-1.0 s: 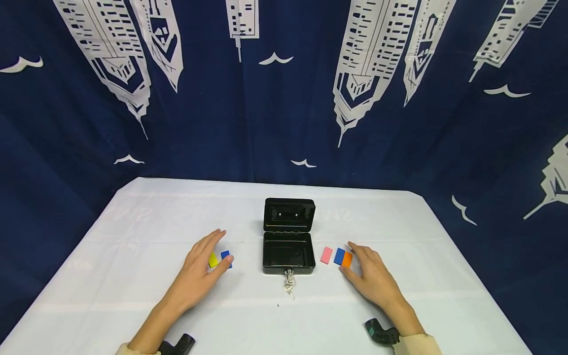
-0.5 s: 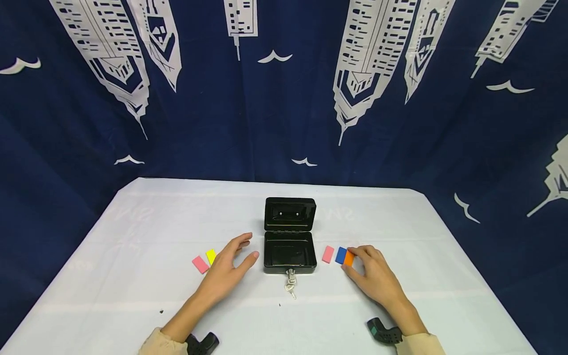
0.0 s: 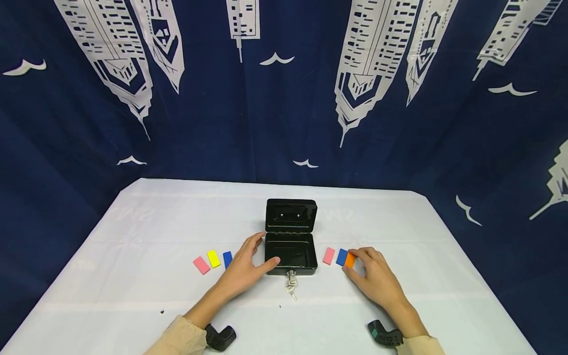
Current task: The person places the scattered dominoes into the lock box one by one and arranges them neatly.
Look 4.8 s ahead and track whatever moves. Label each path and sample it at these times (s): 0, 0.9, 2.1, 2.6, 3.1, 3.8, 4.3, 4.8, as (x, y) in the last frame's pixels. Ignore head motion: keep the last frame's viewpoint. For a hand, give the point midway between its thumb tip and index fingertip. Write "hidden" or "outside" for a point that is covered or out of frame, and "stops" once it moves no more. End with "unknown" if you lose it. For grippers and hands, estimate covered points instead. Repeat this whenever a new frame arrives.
orange domino: (350, 260) (350, 259) (347, 255) (346, 252) (338, 245) (320, 241) (307, 239) (293, 239)
left hand: (278, 245) (285, 246) stops
right hand: (354, 260) (354, 260) (350, 256) (348, 252) (341, 245) (324, 241) (309, 238) (296, 239)

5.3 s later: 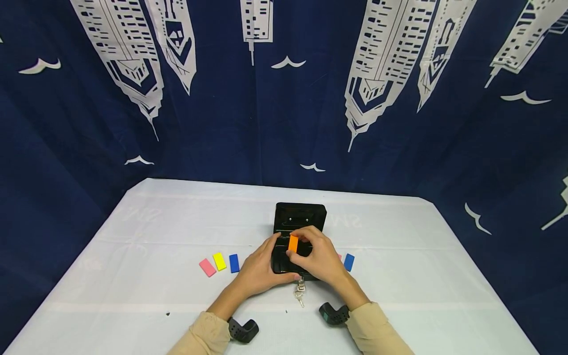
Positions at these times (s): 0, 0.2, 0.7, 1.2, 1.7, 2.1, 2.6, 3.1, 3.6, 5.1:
orange domino: (293, 244) (290, 244) (282, 250) (280, 255) stops
right hand: (295, 244) (292, 244) (286, 251) (283, 255) (282, 257) (282, 257) (282, 256) (283, 256) (288, 256) (308, 249)

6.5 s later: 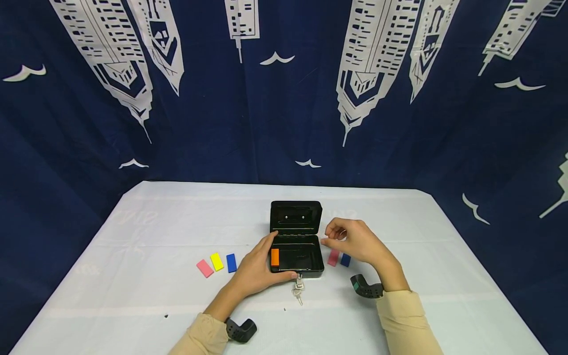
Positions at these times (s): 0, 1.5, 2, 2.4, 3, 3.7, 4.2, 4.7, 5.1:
blue domino: (345, 259) (345, 259) (345, 259) (346, 256) (346, 255) (343, 248) (341, 245) (336, 245) (331, 244)
right hand: (332, 241) (352, 252) (353, 258) (352, 259) (352, 257) (350, 251) (348, 248) (343, 247) (339, 246)

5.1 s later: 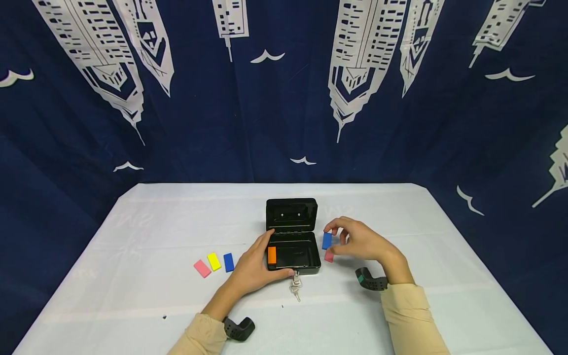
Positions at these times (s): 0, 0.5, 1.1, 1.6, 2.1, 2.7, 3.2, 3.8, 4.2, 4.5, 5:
blue domino: (327, 241) (320, 243) (310, 245) (303, 243) (294, 242) (286, 245) (284, 249) (283, 252) (281, 255) stops
right hand: (334, 243) (327, 244) (315, 248) (309, 244) (300, 243) (292, 245) (290, 249) (289, 252) stops

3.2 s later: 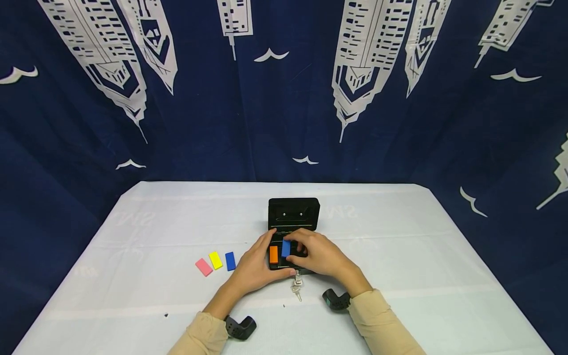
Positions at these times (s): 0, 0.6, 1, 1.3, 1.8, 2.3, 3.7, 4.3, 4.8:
right hand: (292, 249) (291, 252) (291, 254) (290, 256) (288, 255) (288, 255) (293, 251) (300, 247) (307, 243)

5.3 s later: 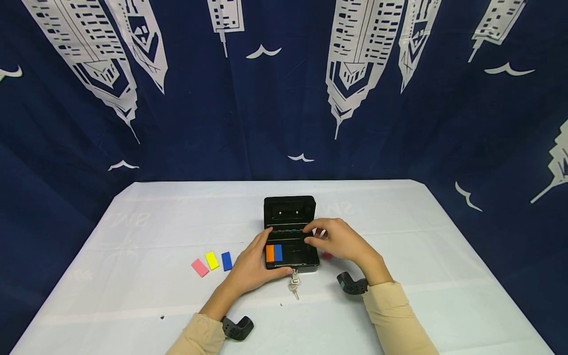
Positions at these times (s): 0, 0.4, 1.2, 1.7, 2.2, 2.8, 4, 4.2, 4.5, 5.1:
right hand: (311, 238) (318, 237) (325, 235) (328, 235) (330, 236) (333, 240) (334, 252) stops

